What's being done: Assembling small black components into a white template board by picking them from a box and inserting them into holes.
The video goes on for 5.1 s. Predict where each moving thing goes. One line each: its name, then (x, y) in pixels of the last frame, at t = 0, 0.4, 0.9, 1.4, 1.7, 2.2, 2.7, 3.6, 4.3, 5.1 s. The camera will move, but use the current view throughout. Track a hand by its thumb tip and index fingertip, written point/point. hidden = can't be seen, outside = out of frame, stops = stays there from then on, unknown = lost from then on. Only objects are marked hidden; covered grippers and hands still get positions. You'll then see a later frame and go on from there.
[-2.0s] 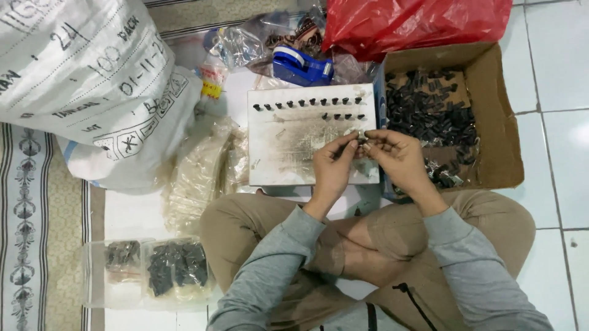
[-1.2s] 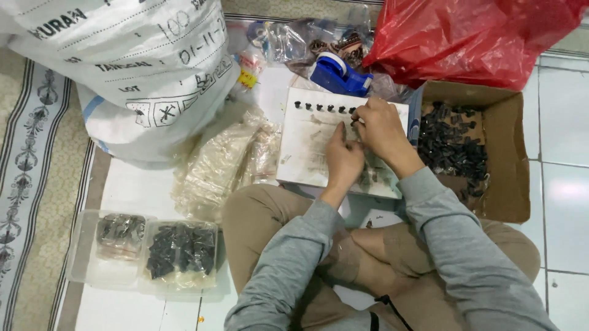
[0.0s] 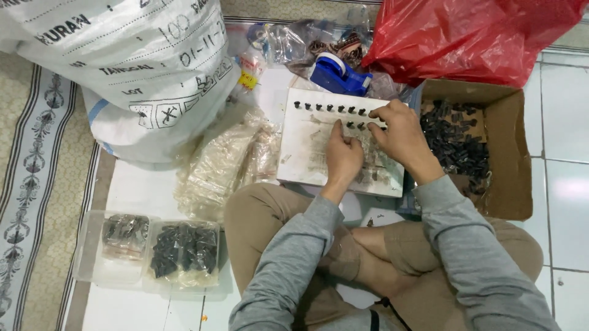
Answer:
small black component: hidden hidden hidden hidden hidden hidden hidden (479, 156) (390, 142) (387, 145)
left hand: (354, 142)/(339, 123) (392, 143)/(381, 158) (462, 200)/(463, 192) (457, 191)/(456, 196) (464, 187)/(467, 178) (465, 185)/(464, 177) (463, 184)/(463, 178) (449, 174)/(453, 168) (375, 147)/(372, 140) (382, 149)/(382, 142)
right hand: (372, 124)/(372, 117) (461, 148)/(463, 139) (469, 196)/(471, 191) (469, 190)/(468, 194) (466, 185)/(465, 193) (468, 183)/(468, 188) (467, 179)/(464, 185) (480, 157)/(476, 156) (394, 142)/(390, 141) (391, 145)/(387, 143)

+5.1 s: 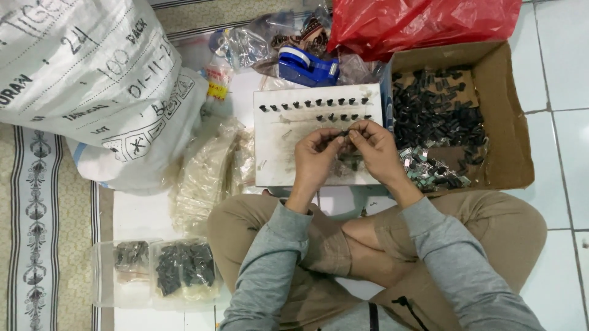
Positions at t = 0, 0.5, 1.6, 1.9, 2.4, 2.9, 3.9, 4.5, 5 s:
small black component: (346, 133) (346, 133) (352, 136) (353, 141) (340, 126) (310, 117) (310, 116) (312, 121) (314, 125)
left hand: (341, 139)/(340, 131) (341, 138)/(341, 130) (344, 135)/(345, 127) (348, 141)/(348, 135) (319, 137)/(315, 123) (306, 137)/(296, 119) (305, 135)/(298, 117) (322, 128)/(320, 124) (427, 175)/(428, 167)
right hand: (350, 132)/(347, 131) (350, 132)/(346, 133) (352, 136)/(349, 135) (356, 141)/(354, 143) (341, 127)/(340, 121) (312, 118)/(310, 115) (310, 122)/(308, 115) (369, 122)/(372, 111) (459, 168)/(462, 159)

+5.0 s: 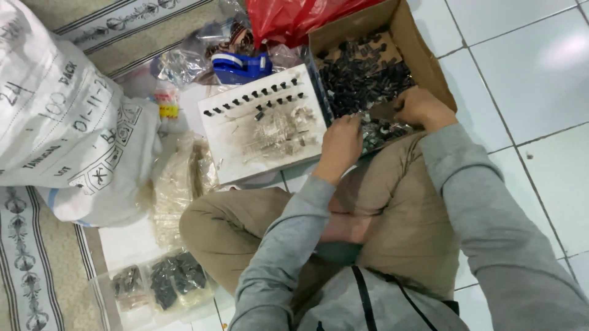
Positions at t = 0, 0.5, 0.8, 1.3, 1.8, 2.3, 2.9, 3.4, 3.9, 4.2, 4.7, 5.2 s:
small black component: hidden hidden hidden hidden hidden hidden (290, 92) (281, 102) (276, 103) (282, 104) stops
left hand: (359, 129)/(359, 122) (384, 119)/(385, 123) (378, 119)/(380, 117) (379, 115)/(378, 104) (374, 120)/(376, 119) (368, 99)/(370, 97) (278, 116)/(277, 110) (280, 110)/(278, 103) (279, 110)/(277, 104) (283, 109)/(280, 102) stops
right hand: (394, 117)/(396, 110) (398, 117)/(400, 114) (394, 115)/(398, 115) (383, 113)/(392, 114) (384, 114)/(390, 117) (384, 93)/(385, 97) (295, 93)/(292, 90) (287, 98)/(284, 98) (283, 100)/(281, 104) (288, 103)/(286, 107) (294, 106)/(291, 106) (293, 102)/(290, 104)

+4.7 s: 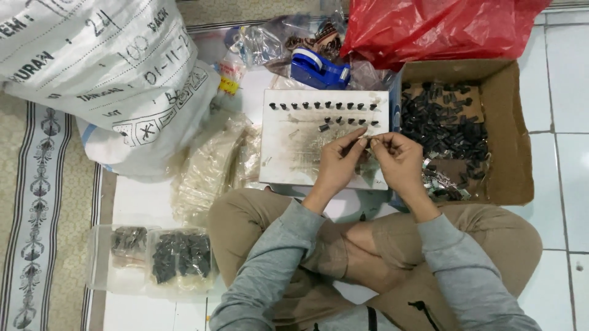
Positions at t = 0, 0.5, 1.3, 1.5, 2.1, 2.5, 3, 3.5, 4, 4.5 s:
small black component: (369, 139) (372, 137) (308, 119) stops
left hand: (367, 140)/(368, 129) (364, 137)/(367, 131) (299, 155)/(292, 129) (303, 152)/(294, 128) (304, 146)/(296, 126) (303, 150)/(294, 126) (303, 150)/(288, 127) (314, 129)/(321, 128) (306, 145)/(304, 133) (312, 159)/(304, 134)
right hand: (376, 141)/(372, 140) (377, 138)/(372, 138) (309, 122)/(309, 118) (309, 120)/(308, 117) (310, 124)/(309, 117) (328, 128)/(324, 122) (321, 131)/(325, 130) (316, 134)/(314, 126) (318, 124)/(319, 121) (317, 123)/(317, 121)

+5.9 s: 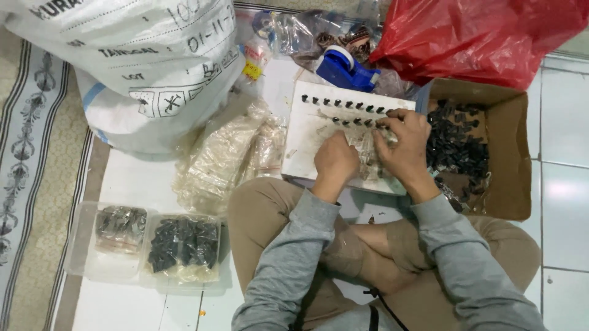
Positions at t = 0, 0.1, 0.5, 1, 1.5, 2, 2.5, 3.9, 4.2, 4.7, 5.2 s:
small black component: hidden hidden hidden hidden hidden hidden hidden (482, 160) (419, 156) (420, 153) (419, 158)
small flat brown sheet: (453, 183) (456, 184) (466, 186) (451, 179) hidden hidden hidden hidden (455, 186) stops
left hand: (350, 148)/(342, 142) (356, 148)/(352, 151) (417, 177)/(411, 176) (453, 184)/(452, 186) (446, 179)/(443, 181) (453, 166)/(446, 164) (453, 177)/(449, 164) (425, 168)/(424, 161) (405, 156)/(408, 151) (410, 156)/(412, 149) (416, 159)/(420, 152)
right hand: (375, 131)/(379, 126) (399, 136)/(401, 132) (477, 186)/(479, 182) (452, 188)/(454, 183) (462, 185)/(457, 192) (473, 175)/(466, 175) (464, 174)/(459, 171) (480, 156)/(476, 154) (424, 155)/(420, 152) (425, 152)/(421, 151) (419, 158)/(416, 158)

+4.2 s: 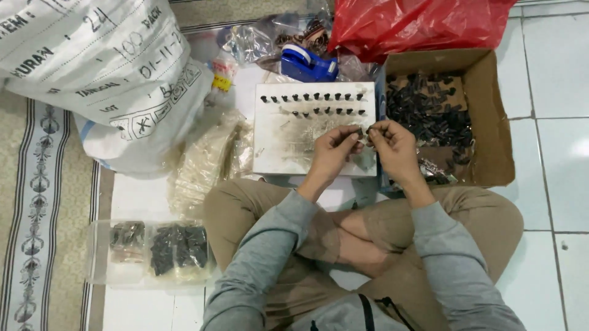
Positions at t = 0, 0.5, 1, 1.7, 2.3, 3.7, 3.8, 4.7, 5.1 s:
small black component: (368, 132) (367, 131) (366, 135) (368, 132) (355, 127) (286, 116) stops
left hand: (355, 135)/(359, 129) (359, 134)/(361, 127) (362, 136)/(364, 128) (358, 132)/(361, 126) (340, 132)/(342, 122) (289, 147)/(276, 125) (291, 148)/(276, 126) (332, 161)/(330, 166) (369, 182)/(365, 177)
right hand: (374, 131)/(371, 128) (373, 128)/(371, 127) (370, 135)/(369, 135) (369, 133)/(369, 130) (358, 129)/(357, 125) (287, 119)/(284, 114) (284, 117)/(283, 113) (430, 148)/(430, 144) (431, 174)/(431, 167)

